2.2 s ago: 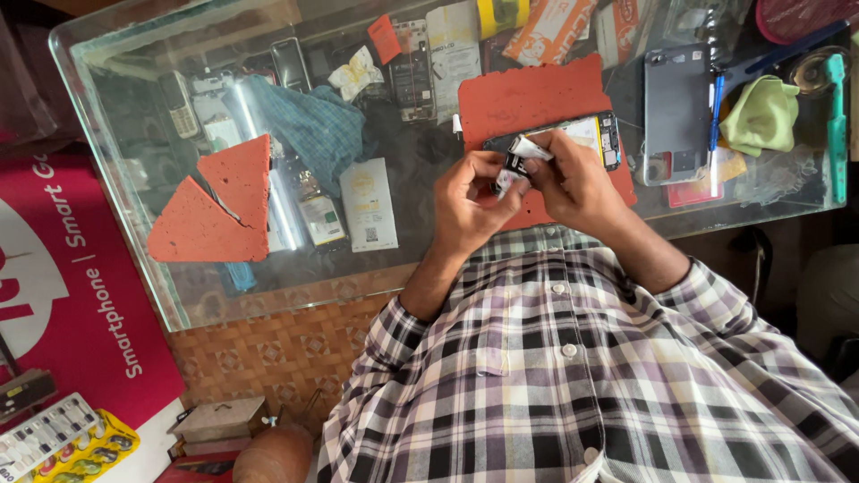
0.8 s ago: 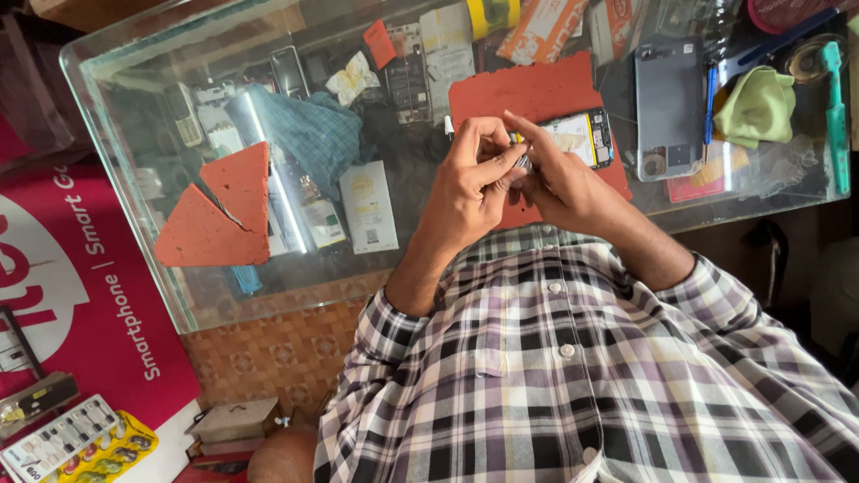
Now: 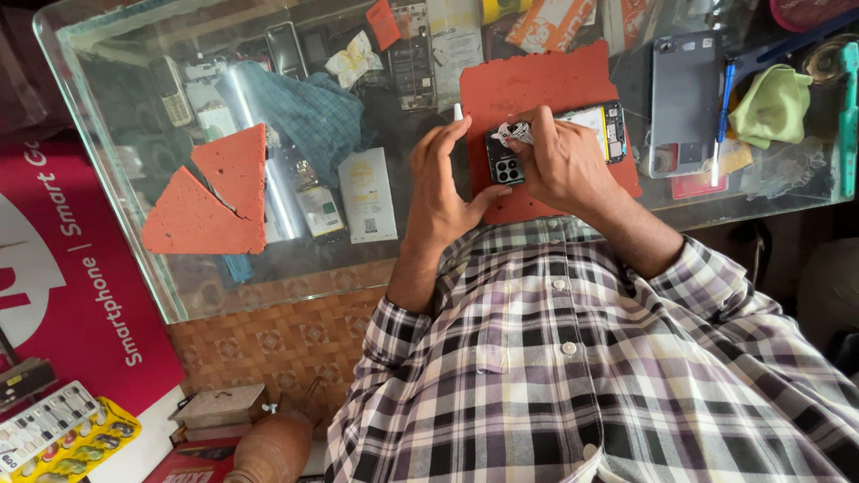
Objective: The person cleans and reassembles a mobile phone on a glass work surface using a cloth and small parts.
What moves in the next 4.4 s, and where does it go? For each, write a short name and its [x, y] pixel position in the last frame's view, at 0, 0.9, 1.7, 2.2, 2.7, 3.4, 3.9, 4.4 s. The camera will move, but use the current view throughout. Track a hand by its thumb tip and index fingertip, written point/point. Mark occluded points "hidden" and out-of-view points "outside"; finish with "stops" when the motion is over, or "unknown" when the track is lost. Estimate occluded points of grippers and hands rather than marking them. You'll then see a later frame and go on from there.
crumpled white glue tube: [517, 134] [510, 135] [521, 135] [535, 168] [540, 170] [531, 185] [521, 183] [527, 200]
left hand: [511, 191]/[465, 124] [509, 186]/[466, 122] [510, 186]/[467, 124] [554, 192]/[549, 129] [556, 187]/[550, 147] [546, 195]/[544, 172] [532, 195]/[536, 165] [559, 204]/[541, 190]
right hand: [505, 136]/[509, 107] [504, 131]/[498, 109] [511, 134]/[514, 116] [554, 149]/[517, 157] [626, 136]/[590, 150] [856, 36]/outside outside [716, 118]/[721, 108]

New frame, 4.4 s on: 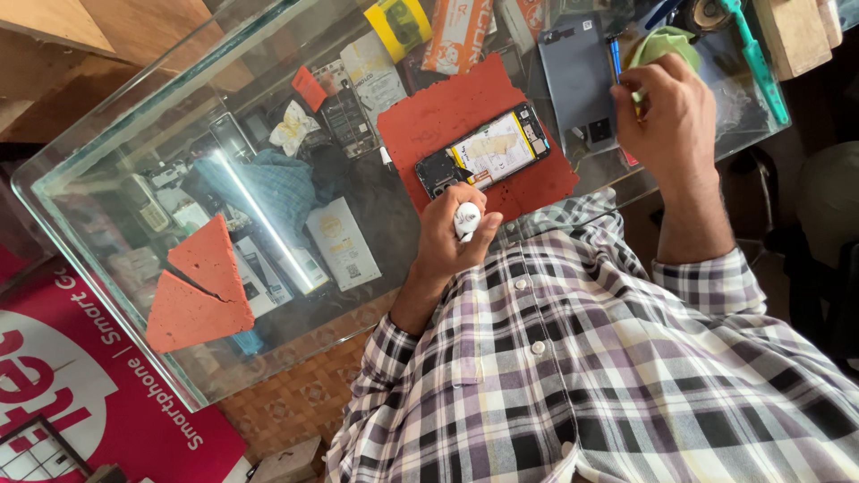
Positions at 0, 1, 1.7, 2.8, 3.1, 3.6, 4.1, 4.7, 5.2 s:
crumpled white glue tube: [467, 219] [447, 222] [385, 166] [452, 234] [448, 245] [449, 245] [454, 243] [459, 231] [459, 229]
small white glue cap: [385, 154] [385, 154] [388, 150] [503, 225] [488, 249] [492, 246] [494, 244] [493, 233] [498, 226]
left hand: [498, 215]/[479, 206] [472, 197]/[461, 211] [398, 153]/[381, 158] [474, 208]/[454, 224] [465, 215]/[443, 238] [465, 216]/[443, 238] [469, 218]/[445, 236] [473, 223]/[446, 227] [470, 217]/[443, 226]
right hand: [632, 89]/[633, 79] [726, 61]/[722, 58] [538, 140]/[538, 136] [502, 228]/[496, 216] [482, 246]/[473, 239] [487, 246]/[483, 235] [492, 242]/[480, 239] [499, 234]/[481, 228] [502, 227]/[487, 220]

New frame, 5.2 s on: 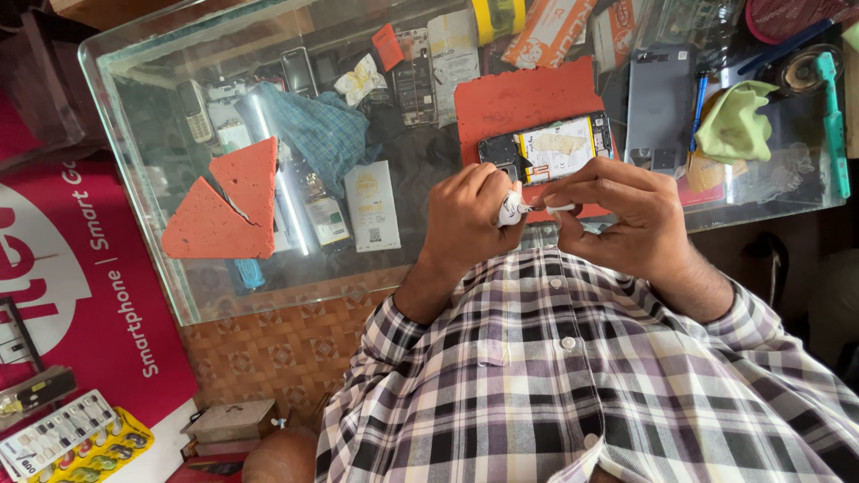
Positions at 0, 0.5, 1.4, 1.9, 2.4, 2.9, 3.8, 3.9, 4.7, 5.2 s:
crumpled white glue tube: [511, 207] [514, 207] [515, 209] [514, 207] [517, 211] [521, 210] [521, 195] [517, 198] [526, 185] [526, 180]
small white glue cap: [560, 208] [558, 206] [535, 208] [530, 204] hidden hidden [541, 188] [533, 193] [552, 176] [555, 174]
left hand: [524, 199]/[498, 199] [525, 201]/[502, 197] [521, 203]/[502, 198] [522, 206]/[504, 196] [527, 221]/[519, 206] [529, 219]/[516, 207] [529, 198]/[513, 186] [528, 204]/[519, 192] [533, 183]/[514, 180] [538, 184]/[517, 174]
right hand: [561, 210]/[553, 199] [562, 210]/[552, 194] [546, 209]/[531, 196] [546, 213]/[537, 201] [536, 213]/[554, 207] [539, 214]/[548, 204] [541, 194]/[546, 192] [546, 194]/[534, 189] [543, 185]/[550, 177] [556, 180]/[551, 166]

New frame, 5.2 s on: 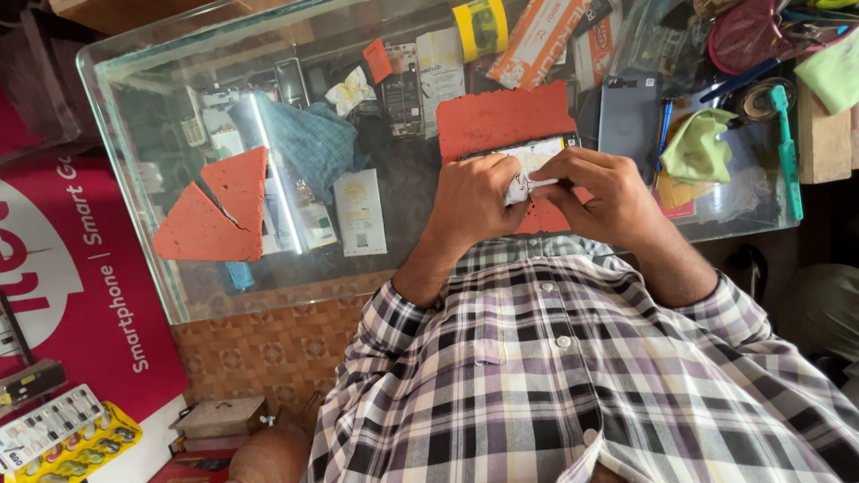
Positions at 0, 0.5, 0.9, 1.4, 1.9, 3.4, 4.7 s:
crumpled white glue tube: [517, 188] [499, 197] [507, 197] [538, 199] [537, 201] [537, 205] [527, 214]
small white glue cap: [544, 182] [671, 133] [677, 142] [601, 194] [588, 201] [603, 202] [622, 199]
left hand: [528, 192]/[508, 182] [525, 188]/[505, 193] [540, 188]/[519, 190] [551, 195]/[541, 182] [553, 196]/[538, 183] [550, 198]/[535, 189] [575, 213]/[563, 188]
right hand: [545, 188]/[539, 175] [665, 144]/[664, 128] [673, 146]/[676, 142] [601, 194]/[599, 179] [587, 203]/[582, 187] [593, 209]/[595, 188] [619, 210]/[612, 190]

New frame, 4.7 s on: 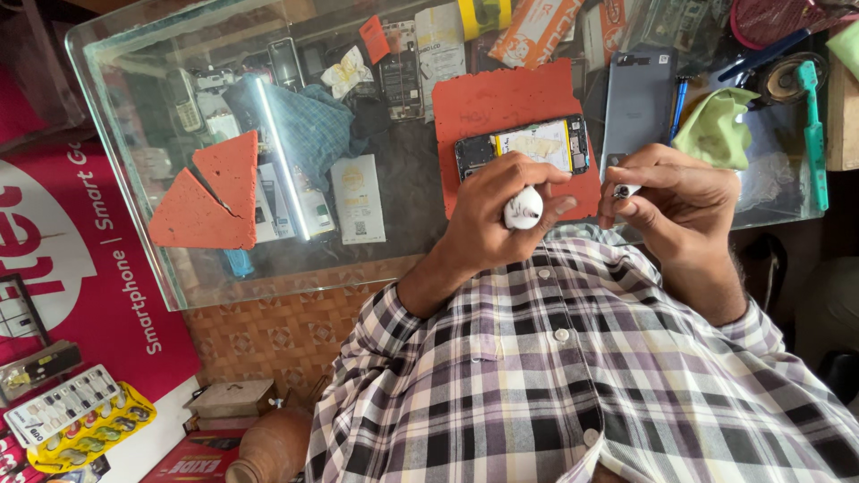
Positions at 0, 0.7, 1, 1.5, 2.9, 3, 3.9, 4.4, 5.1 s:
crumpled white glue tube: [523, 208] [532, 195] [532, 195] [541, 200] [461, 107] stops
small white glue cap: [625, 190] [610, 183] [589, 198] [564, 201] [587, 151] [579, 155] [570, 158] [558, 161] [540, 149]
left hand: [575, 205]/[563, 179] [556, 193]/[539, 178] [548, 191]/[533, 179] [560, 201]/[539, 178] [583, 171]/[572, 131] [576, 165]/[573, 141] [566, 168]/[573, 147] [566, 168]/[557, 161] [547, 153]/[536, 145]
right hand: [622, 203]/[615, 181] [596, 190]/[597, 161] [579, 203]/[568, 179] [566, 209]/[552, 181] [590, 154]/[600, 137] [579, 159]/[588, 142] [585, 160]/[592, 154] [616, 146]/[618, 139] [589, 110]/[609, 78]

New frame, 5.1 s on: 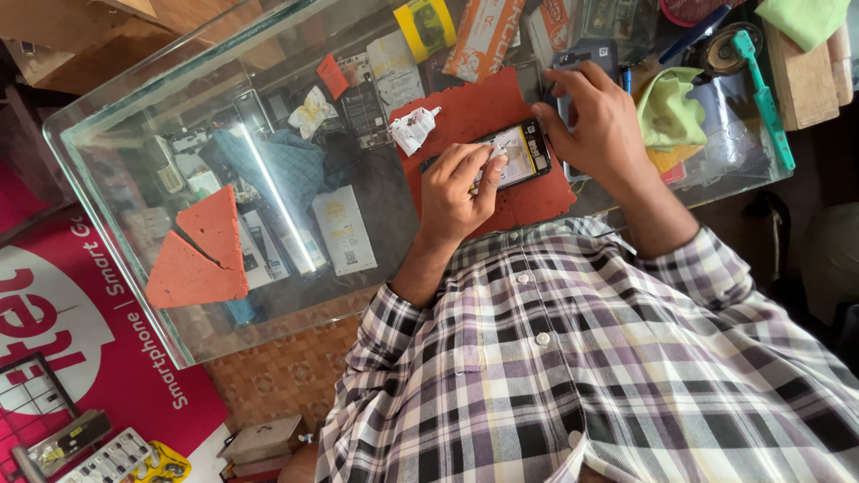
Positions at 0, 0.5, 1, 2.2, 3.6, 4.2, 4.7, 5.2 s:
small white glue cap: [495, 156] [493, 152] [494, 151] [515, 157] hidden hidden hidden [533, 187]
light green cloth: [670, 109] [670, 109] [670, 109] [665, 107] [533, 183] [525, 176] [529, 169] [539, 159]
grey-blue phone back cover: [592, 83] [594, 96] [595, 100] [576, 111] stops
left hand: [502, 158]/[492, 152] [499, 157]/[489, 152] [500, 156]/[490, 151] [522, 168]/[517, 149] [523, 188]/[519, 189] [514, 174]/[510, 204] [518, 179]/[508, 210] [523, 177]/[522, 213]
right hand: [538, 109]/[550, 76] [506, 111]/[526, 79] [517, 88]/[527, 84] [667, 127]/[688, 125] [543, 195]/[548, 181] [533, 190]/[543, 182] [537, 195]/[554, 196] [550, 179]/[571, 181]

